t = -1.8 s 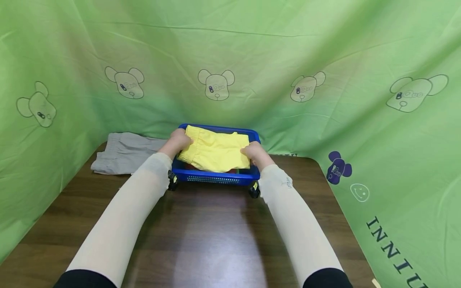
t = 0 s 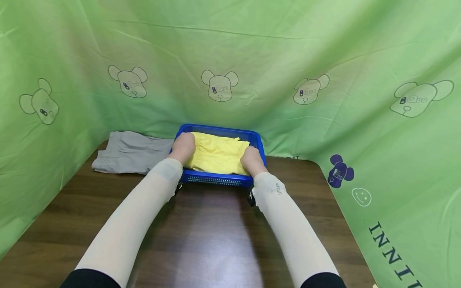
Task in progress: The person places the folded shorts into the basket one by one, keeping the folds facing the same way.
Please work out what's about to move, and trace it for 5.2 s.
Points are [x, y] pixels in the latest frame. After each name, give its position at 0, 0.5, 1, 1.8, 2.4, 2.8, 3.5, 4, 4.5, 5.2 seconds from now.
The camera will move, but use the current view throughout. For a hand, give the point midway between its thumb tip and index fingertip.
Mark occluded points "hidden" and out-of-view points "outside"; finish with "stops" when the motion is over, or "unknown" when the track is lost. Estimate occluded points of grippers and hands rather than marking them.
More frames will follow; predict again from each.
left hand: [194, 142] [193, 137] [193, 132] [189, 139] [186, 143] [178, 147] [161, 153] [157, 154] [154, 152] [147, 156]
right hand: [251, 156] [252, 146] [249, 148] [247, 157] [245, 158] [246, 159] [235, 165] [216, 176] [197, 185] [180, 192]

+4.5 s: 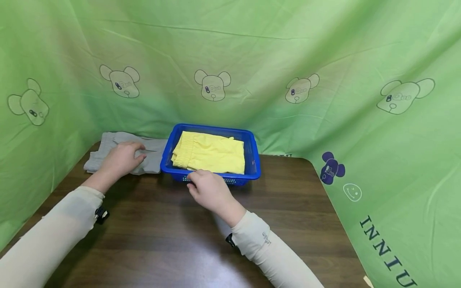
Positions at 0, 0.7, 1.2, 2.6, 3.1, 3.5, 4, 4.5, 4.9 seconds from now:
folded gray shorts: [117, 143] [129, 150] [129, 151] [135, 158] [138, 160] [137, 163] [137, 165] [138, 168] [141, 173]
left hand: [148, 152] [140, 157] [141, 162] [141, 175] [141, 178] [140, 183] [139, 186] [139, 188] [139, 191]
right hand: [191, 183] [174, 192] [172, 192] [159, 194] [150, 192] [149, 192] [150, 192] [148, 195] [146, 200]

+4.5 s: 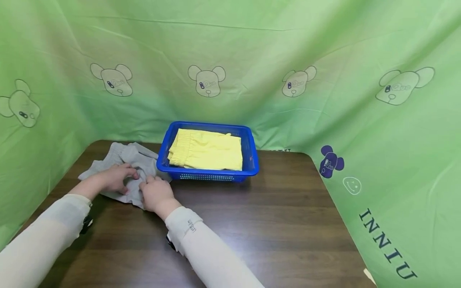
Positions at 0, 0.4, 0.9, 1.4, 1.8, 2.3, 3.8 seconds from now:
folded gray shorts: [128, 169] [128, 172] [128, 177] [129, 183] [132, 186] [136, 192] [152, 202]
left hand: [135, 188] [135, 191] [134, 197] [135, 202] [138, 206] [143, 210] [163, 219]
right hand: [145, 195] [143, 199] [143, 205] [143, 211] [145, 215] [152, 220] [176, 228]

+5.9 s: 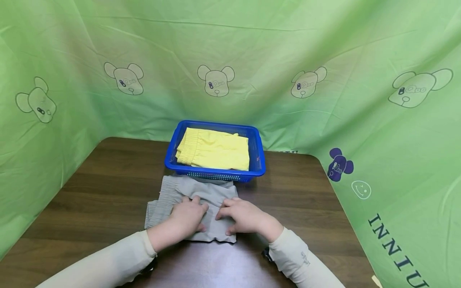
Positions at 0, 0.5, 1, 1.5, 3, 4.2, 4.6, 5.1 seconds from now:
folded gray shorts: [194, 209] [207, 208] stops
left hand: [209, 223] [221, 223] [223, 223] [219, 220] [184, 196] [178, 191] [177, 196] [182, 209]
right hand: [225, 229] [237, 229] [242, 228] [241, 226] [247, 209] [257, 203] [257, 204] [256, 209]

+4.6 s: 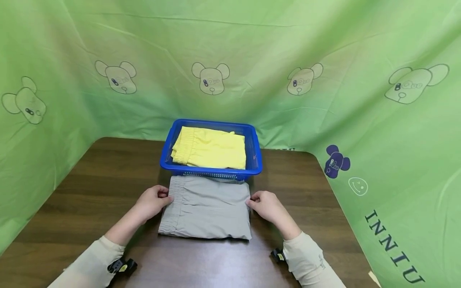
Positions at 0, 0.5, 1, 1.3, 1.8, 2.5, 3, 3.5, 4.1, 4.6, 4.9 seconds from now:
left hand: [173, 196] [178, 209] [183, 205] [185, 202] [189, 204] [188, 198] [192, 198] [188, 195] stops
right hand: [254, 203] [253, 208] [252, 210] [251, 210] [251, 210] [248, 205] stops

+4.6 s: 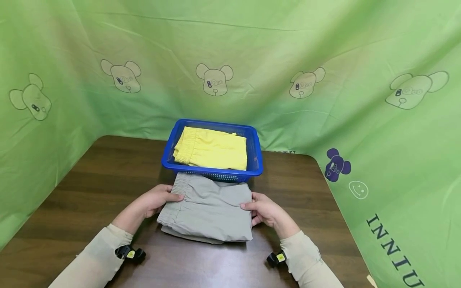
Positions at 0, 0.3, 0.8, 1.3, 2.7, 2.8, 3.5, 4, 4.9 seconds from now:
folded gray shorts: [210, 208] [210, 207] [211, 206] [212, 206] [212, 197] [212, 196] [211, 181] [212, 171] [211, 153]
left hand: [188, 197] [188, 197] [187, 195] [188, 195] [185, 186] [184, 185] [181, 171] [181, 162] [184, 144]
right hand: [245, 205] [246, 204] [248, 202] [251, 200] [256, 190] [256, 188] [256, 175] [256, 166] [256, 148]

